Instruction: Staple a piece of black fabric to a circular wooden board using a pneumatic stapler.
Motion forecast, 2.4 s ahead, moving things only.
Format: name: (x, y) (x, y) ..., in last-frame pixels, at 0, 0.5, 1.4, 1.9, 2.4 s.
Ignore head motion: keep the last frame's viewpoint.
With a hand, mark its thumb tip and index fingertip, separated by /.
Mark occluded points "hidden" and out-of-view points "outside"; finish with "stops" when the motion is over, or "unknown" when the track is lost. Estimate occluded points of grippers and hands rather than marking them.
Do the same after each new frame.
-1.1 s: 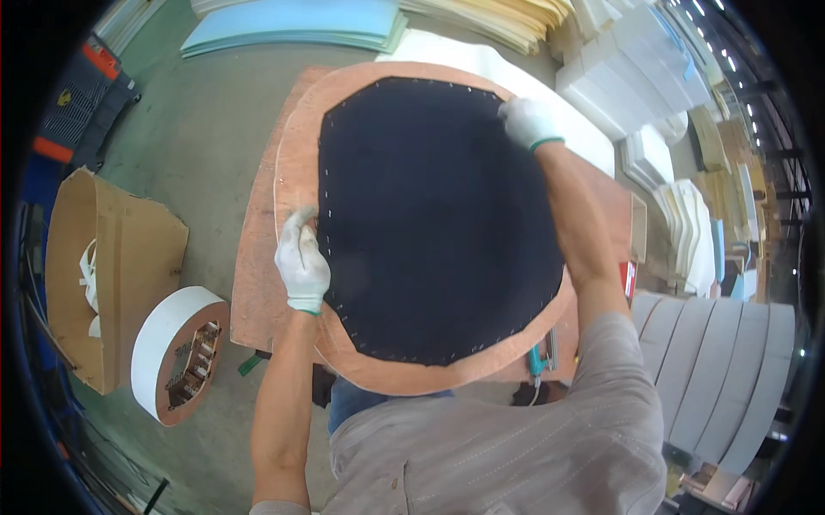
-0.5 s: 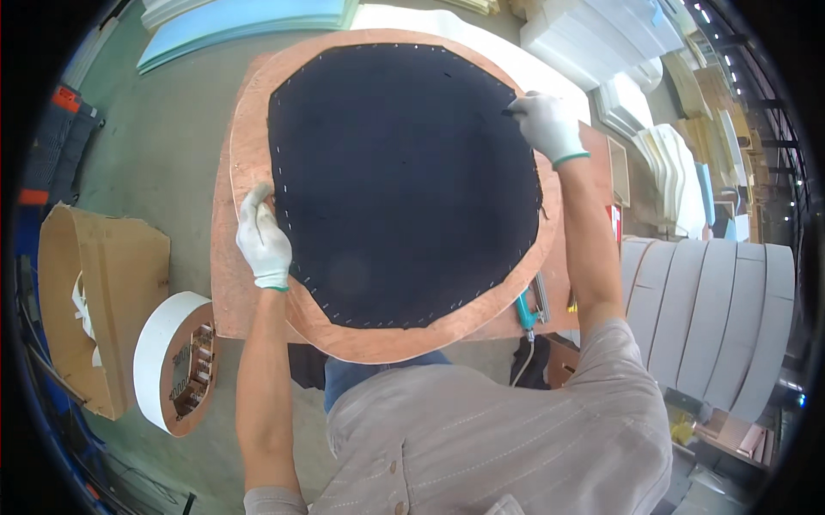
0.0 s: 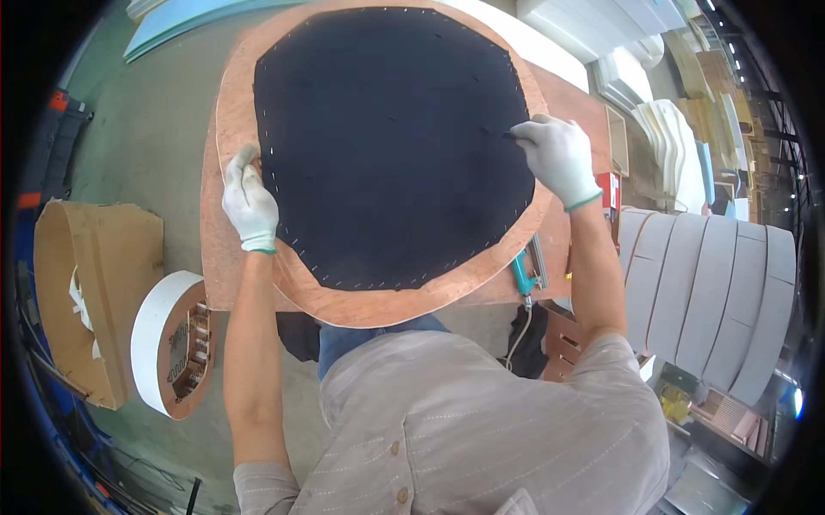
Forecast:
small metal blade: (511, 135) (484, 168) (554, 257) stops
left hand: (245, 165)/(251, 147) (247, 162)/(253, 144) (232, 161)/(237, 142) (210, 184)/(189, 174) (220, 63)/(213, 57)
right hand: (524, 141)/(515, 139) (500, 174)/(489, 169) (553, 258)/(556, 254) (546, 203)/(530, 202) (464, 281)/(459, 273)

